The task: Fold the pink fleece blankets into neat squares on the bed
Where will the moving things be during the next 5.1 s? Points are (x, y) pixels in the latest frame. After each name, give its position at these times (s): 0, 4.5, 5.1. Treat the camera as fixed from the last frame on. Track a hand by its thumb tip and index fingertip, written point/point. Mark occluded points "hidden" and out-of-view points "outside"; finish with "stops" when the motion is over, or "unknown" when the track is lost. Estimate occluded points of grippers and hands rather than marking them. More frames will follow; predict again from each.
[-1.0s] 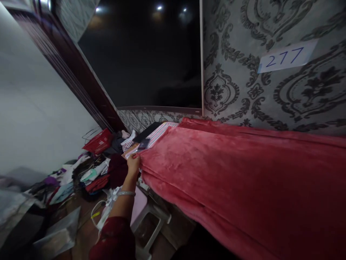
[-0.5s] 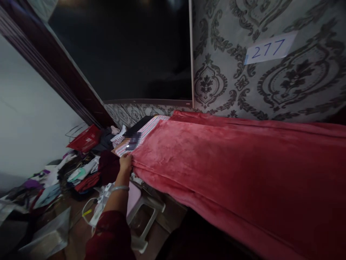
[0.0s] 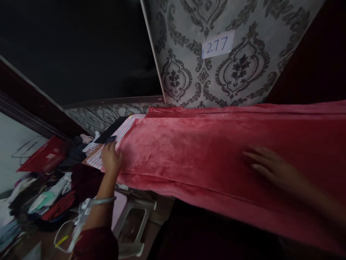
pink fleece blanket: (243, 159) hidden (229, 155)
right hand: (252, 161)/(241, 153) (238, 142)/(236, 133) (222, 153)/(220, 140)

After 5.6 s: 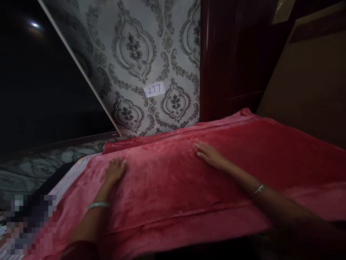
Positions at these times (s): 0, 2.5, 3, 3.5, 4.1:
pink fleece blanket: (187, 181) (180, 178) (181, 177) (185, 170) (185, 169)
left hand: (136, 161)/(132, 157) (151, 151)/(151, 146) (155, 150)/(153, 145) (167, 160)/(167, 151) (203, 212)/(206, 189)
right hand: (197, 154)/(192, 145) (264, 117)/(268, 116) (255, 124)/(255, 121) (278, 146)/(280, 140) (256, 165)/(250, 154)

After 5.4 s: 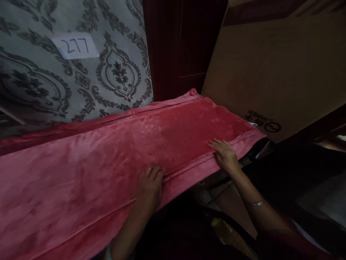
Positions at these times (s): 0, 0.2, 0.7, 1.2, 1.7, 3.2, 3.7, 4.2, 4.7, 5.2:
pink fleece blanket: (132, 155) (127, 160) (139, 165) (133, 167) (138, 164) (147, 154) (150, 153) (151, 152) (148, 155) (141, 157)
left hand: (158, 178)/(165, 173) (162, 183)/(167, 178) (141, 204)/(132, 180) (101, 207)/(101, 187) (94, 212)/(91, 193) outside outside outside outside outside
right hand: (213, 149)/(204, 144) (216, 154)/(209, 150) (168, 168)/(160, 154) (156, 163)/(150, 156) (127, 176)/(120, 163) (124, 171)/(120, 156) stops

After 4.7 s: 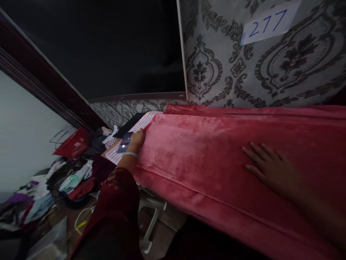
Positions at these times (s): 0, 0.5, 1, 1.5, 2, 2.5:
pink fleece blanket: (273, 166) (269, 164) (284, 165) (285, 171) (269, 171) (258, 172)
left hand: (143, 132)/(142, 132) (154, 160)/(152, 147) (161, 163)/(162, 151) (192, 176)/(195, 160) (217, 161)/(218, 148) (326, 166)/(316, 145)
right hand: (246, 165)/(242, 148) (247, 164)/(242, 148) (244, 161)/(240, 146) (244, 161)/(240, 145) (246, 159)/(237, 145) (331, 149)/(331, 139)

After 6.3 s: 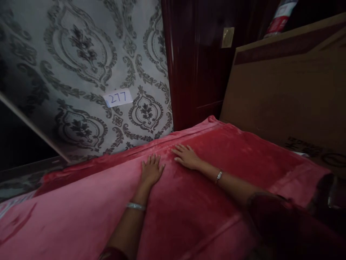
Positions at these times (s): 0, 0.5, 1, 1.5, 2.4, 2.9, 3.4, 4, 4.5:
pink fleece blanket: (162, 191) (166, 181) (165, 178) (167, 176) (169, 174) (166, 175) (169, 179) (169, 178) (173, 176)
left hand: (163, 165)/(159, 157) (161, 165)/(158, 156) (158, 166)/(156, 157) (159, 163)/(157, 155) (159, 163)/(158, 154) (161, 161)/(158, 154) (163, 159)/(160, 154) (175, 166)/(173, 163) (229, 204)/(227, 196)
right hand: (174, 160)/(171, 152) (208, 138)/(206, 134) (225, 131)/(223, 127) (226, 140)/(224, 135) (256, 145)/(255, 139) (268, 146)/(263, 141) (235, 164)/(230, 154) (235, 155)/(232, 147) (298, 159)/(299, 155)

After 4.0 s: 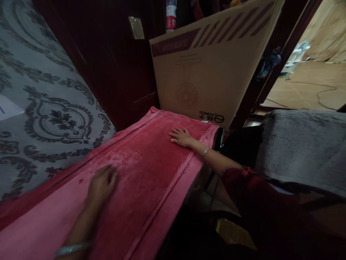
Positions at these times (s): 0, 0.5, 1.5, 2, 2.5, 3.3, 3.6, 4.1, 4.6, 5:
pink fleece blanket: (119, 188) (118, 185) (118, 189) (119, 186) (116, 187) (116, 184) (116, 181) (119, 186) (119, 182) (119, 187)
left hand: (118, 174)/(118, 171) (168, 183)/(168, 176) (172, 177)/(176, 179) (173, 173)/(175, 167) (179, 186)/(181, 168) (161, 172)/(167, 164) (142, 171)/(137, 160) (144, 174)/(139, 164) (142, 176)/(140, 164) (143, 181)/(140, 167)
right hand: (171, 140)/(169, 134) (203, 129)/(204, 126) (202, 133)/(201, 128) (204, 130)/(204, 125) (182, 133)/(182, 126) (178, 130)/(176, 125) (152, 149)/(146, 143) (180, 123)/(178, 120) (151, 137)/(147, 133) (166, 120)/(165, 118)

